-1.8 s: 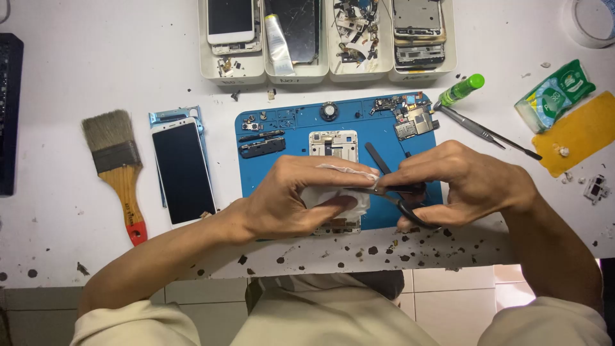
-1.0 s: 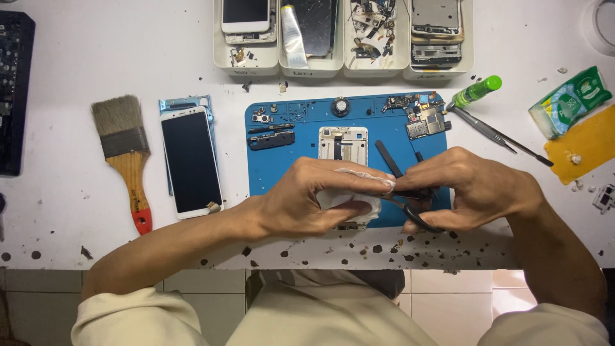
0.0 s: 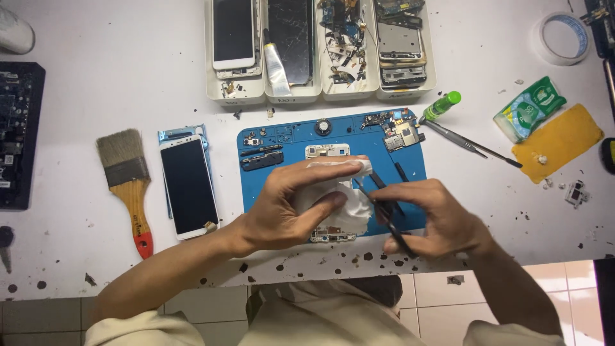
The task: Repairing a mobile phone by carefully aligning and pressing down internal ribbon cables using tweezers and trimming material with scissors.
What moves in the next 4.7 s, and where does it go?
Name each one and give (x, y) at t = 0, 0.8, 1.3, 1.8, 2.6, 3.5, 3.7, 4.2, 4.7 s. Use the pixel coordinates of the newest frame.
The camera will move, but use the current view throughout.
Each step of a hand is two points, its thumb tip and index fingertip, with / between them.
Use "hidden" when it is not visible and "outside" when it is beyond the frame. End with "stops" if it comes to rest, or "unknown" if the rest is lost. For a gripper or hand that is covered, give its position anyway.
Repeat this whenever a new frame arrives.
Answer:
black-handled scissors: (386, 219) (367, 254) (368, 260) (369, 263) (368, 255) (369, 252) (369, 247) (448, 201) (451, 202)
large white tissue: (338, 202) (337, 229) (337, 238) (336, 253) (332, 256) (325, 268) (328, 269) (339, 219) (345, 193)
left hand: (343, 200)/(359, 166) (359, 227)/(362, 159) (350, 214)/(372, 177) (355, 227)/(368, 196) (356, 223)/(376, 184) (361, 233)/(364, 239) (359, 238)/(368, 241) (358, 188)/(363, 185) (344, 140)/(355, 143)
right hand: (382, 253)/(367, 199) (352, 265)/(348, 225) (356, 277)/(342, 227) (358, 285)/(353, 212) (365, 286)/(379, 236) (376, 285)/(386, 237) (371, 274)/(390, 232) (444, 222)/(455, 188) (451, 227)/(461, 182)

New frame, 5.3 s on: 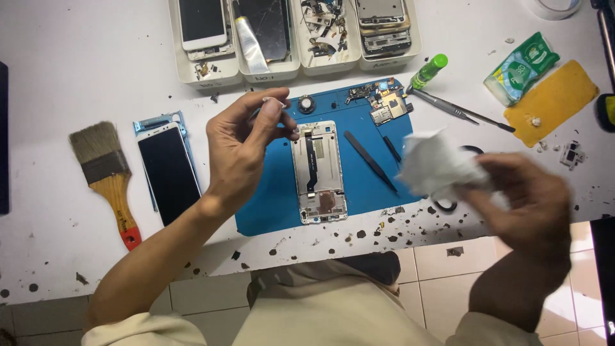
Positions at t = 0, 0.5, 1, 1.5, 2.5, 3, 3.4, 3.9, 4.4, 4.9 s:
large white tissue: (437, 165) (507, 90) stops
small white tissue wad: (273, 101) (258, 128) hidden hidden hidden hidden hidden hidden hidden (297, 228)
green flip-cap bottle: (429, 71) (429, 71) (429, 71) (429, 71) (335, 156) (301, 177) (278, 179) stops
black tweezers: (370, 161) (370, 161) (370, 161) (370, 161) (370, 161) (370, 161) (370, 161) (367, 159) (364, 157) (392, 187)
left hand: (278, 107)/(291, 95) (265, 133)/(266, 124) (253, 145)/(257, 148) (253, 144)/(258, 134) (320, 170)/(332, 126) (285, 184)/(289, 178) (235, 185)/(229, 152) (235, 204)/(226, 191) (257, 236)/(215, 218) (300, 233)/(286, 224)
right hand: (455, 192)/(474, 163) (446, 161)/(456, 133) (382, 180)/(380, 158) (435, 93)/(462, 53) (338, 178)/(331, 158) (309, 196)/(295, 169) (281, 189)/(271, 171) (292, 195)/(284, 149) (370, 179)/(370, 161) (382, 202)/(377, 184)

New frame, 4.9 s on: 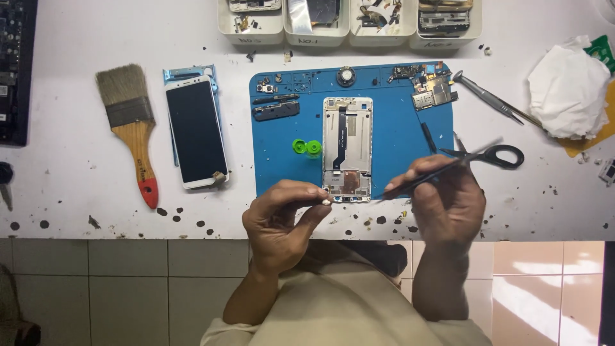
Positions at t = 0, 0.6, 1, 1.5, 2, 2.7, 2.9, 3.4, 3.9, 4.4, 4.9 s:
small white tissue wad: (327, 202) (329, 203) (331, 202) (320, 148) (305, 143) (329, 143) (333, 149) (338, 152) (358, 150) (348, 149) (373, 141)
green flip-cap bottle: (313, 149) (313, 149) (313, 149) (312, 148) (314, 151) (318, 152) (322, 153) (327, 153) (329, 147) (332, 157) (311, 147)
black tweezers: (432, 174) (402, 197) (402, 205) (387, 148) (342, 168) (394, 133) (402, 139) (407, 140) (427, 154) (433, 148) (401, 136)
left hand: (329, 208)/(316, 196) (331, 209)/(314, 193) (329, 207)/(315, 198) (330, 160)/(301, 126) (324, 159)/(318, 135) (326, 161)/(317, 132) (329, 164)/(322, 135) (330, 163)/(330, 134) (304, 157)/(346, 122) (338, 174)/(332, 127) (312, 158)/(317, 120)
right hand: (420, 187)/(418, 168) (398, 203)/(398, 191) (377, 208)/(388, 203) (357, 147)/(368, 146) (331, 161)/(330, 166) (382, 137)/(387, 129) (387, 141)/(392, 135) (390, 141)/(397, 134) (402, 152)/(411, 144) (391, 146)/(404, 138) (404, 135)/(396, 127)

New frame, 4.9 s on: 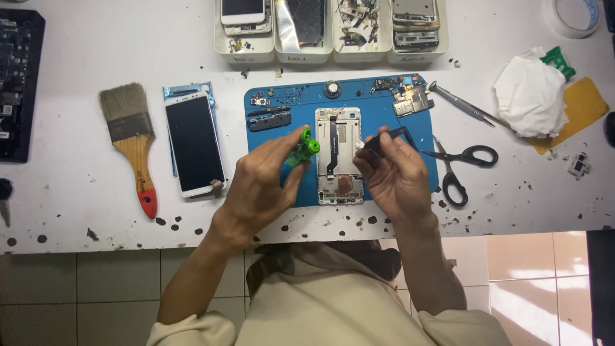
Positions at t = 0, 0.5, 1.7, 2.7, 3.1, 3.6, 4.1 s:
small white tissue wad: (359, 145) (385, 156) (397, 160) (403, 166) (416, 160) (351, 144) (357, 139)
green flip-cap bottle: (303, 151) (302, 139) (301, 137) (318, 143) (303, 137) (302, 136) (296, 132)
black tweezers: (383, 137) (438, 150) (448, 153) (450, 160) (466, 156) (404, 141) (420, 131)
left hand: (304, 161)/(307, 125) (295, 147)/(315, 133) (295, 143)/(316, 125) (308, 151)/(328, 140) (302, 152)/(306, 114) (302, 150)/(301, 107) (293, 145)/(292, 100)
right hand: (387, 139)/(379, 132) (430, 153)/(433, 144) (442, 156)/(444, 147) (446, 163)/(449, 153) (457, 159)/(463, 150) (383, 142)/(386, 139) (391, 136)/(395, 131)

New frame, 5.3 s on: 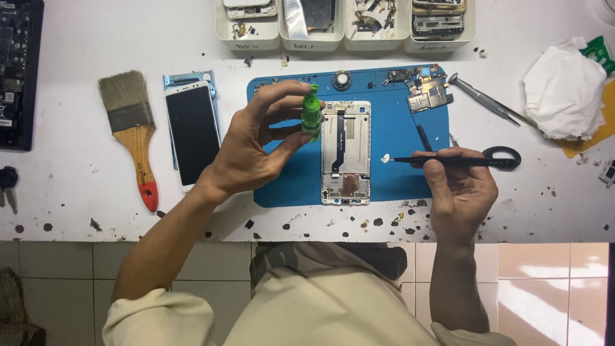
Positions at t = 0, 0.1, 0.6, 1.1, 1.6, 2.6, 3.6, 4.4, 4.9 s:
small white tissue wad: (385, 159) (386, 158) (387, 159) (391, 160) (420, 164) (485, 166) (440, 146) (338, 136) (334, 148)
green flip-cap bottle: (310, 117) (311, 120) (314, 130) (320, 131) (329, 104) (514, 5) (502, 15) stops
black tweezers: (455, 161) (455, 161) (454, 163) (458, 163) (491, 173) (550, 187) (531, 128) (392, 124) (386, 140)
left hand: (309, 140)/(305, 90) (309, 141)/(305, 91) (300, 137)/(336, 124) (300, 133)/(347, 125) (329, 126)/(323, 58) (518, 1)/outside unknown
right hand: (428, 161)/(439, 156) (427, 160)/(439, 156) (430, 161)/(441, 157) (434, 162)/(445, 157) (470, 171)/(480, 164) (530, 184)/(539, 179) (509, 141)/(506, 129) (374, 133)/(375, 123) (372, 146)/(371, 133)

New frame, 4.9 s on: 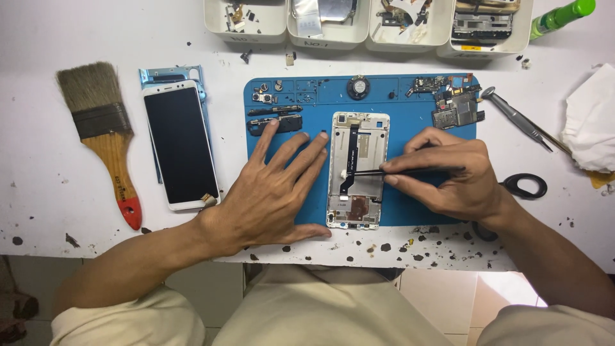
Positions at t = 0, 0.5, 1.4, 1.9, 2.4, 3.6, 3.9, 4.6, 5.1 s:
small white tissue wad: (344, 174) (352, 162) (346, 167) hidden hidden hidden hidden hidden hidden
black tweezers: (406, 171) (418, 157) (412, 145) (407, 149) (409, 150) (406, 149) (406, 149) (396, 160) (393, 158)
left hand: (335, 237)/(326, 150) (336, 234)/(326, 154) (338, 224)/(331, 154) (348, 165)/(349, 156) (342, 163)/(339, 156) (340, 161)/(334, 162) (340, 161)/(333, 160) (335, 232)/(337, 142) (335, 231)/(336, 143)
right hand: (389, 175)/(389, 161) (394, 161)/(398, 150) (397, 152)/(403, 143) (388, 154)/(395, 149) (392, 154)/(399, 148) (404, 149)/(393, 143) (404, 147)/(393, 143) (392, 173)/(391, 160) (392, 168)/(390, 154)

